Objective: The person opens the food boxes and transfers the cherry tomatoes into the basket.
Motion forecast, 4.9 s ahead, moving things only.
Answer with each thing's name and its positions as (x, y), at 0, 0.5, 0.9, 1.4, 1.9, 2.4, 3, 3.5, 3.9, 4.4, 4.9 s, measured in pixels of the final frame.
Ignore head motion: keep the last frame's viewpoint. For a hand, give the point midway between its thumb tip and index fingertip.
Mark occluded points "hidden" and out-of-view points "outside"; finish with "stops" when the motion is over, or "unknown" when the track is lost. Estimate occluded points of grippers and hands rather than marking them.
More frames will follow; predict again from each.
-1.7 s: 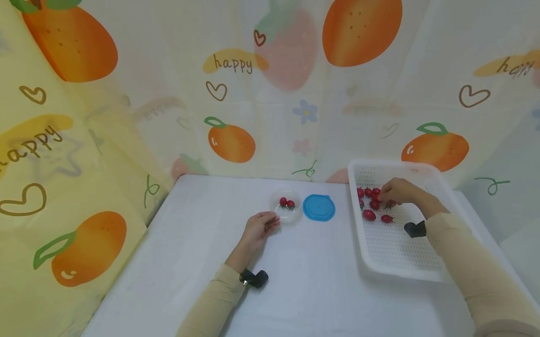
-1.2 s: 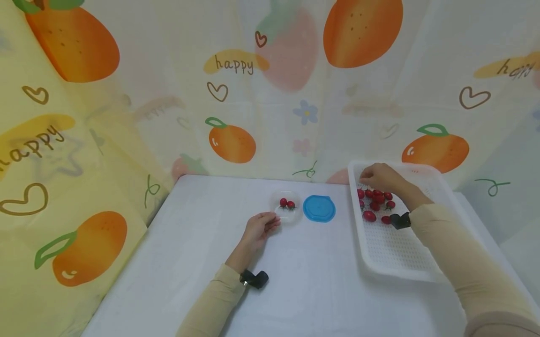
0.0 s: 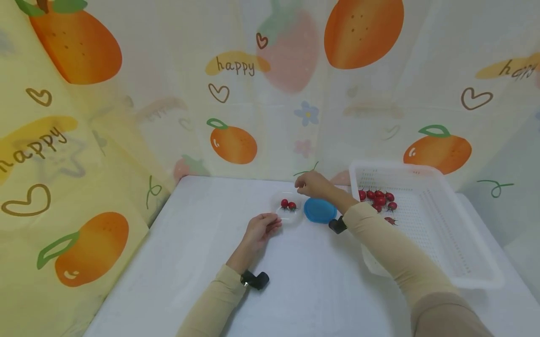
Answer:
red cherry tomato: (284, 203) (284, 203) (284, 205) (282, 205) (282, 205) (291, 195) (329, 166) (369, 159) (388, 165) (400, 183) (402, 195)
right hand: (291, 189) (279, 198) (279, 207) (280, 210) (278, 211) (285, 199) (321, 170) (361, 162) (380, 167) (392, 186) (394, 198)

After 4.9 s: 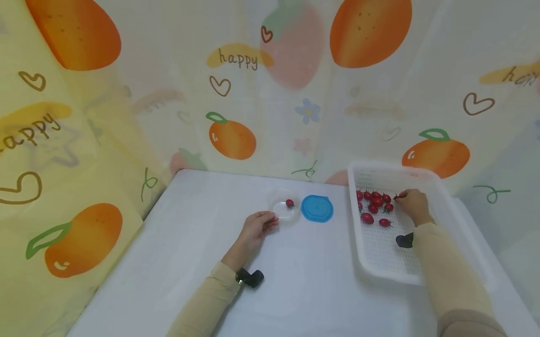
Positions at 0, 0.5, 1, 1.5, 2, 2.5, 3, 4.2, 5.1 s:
right hand: (391, 200) (391, 199) (386, 175) (351, 162) (315, 168) (289, 185) (281, 199) (277, 207) (278, 197)

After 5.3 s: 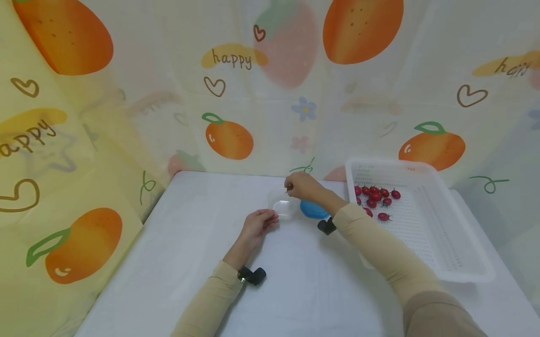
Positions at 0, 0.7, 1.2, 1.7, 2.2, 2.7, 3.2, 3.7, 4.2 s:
red cherry tomato: (290, 186) (325, 169) (350, 167) (371, 172) (390, 192) (397, 206) (396, 211) stops
right hand: (282, 191) (315, 172) (340, 170) (360, 175) (381, 194) (388, 207) (386, 211) (384, 210) (384, 204)

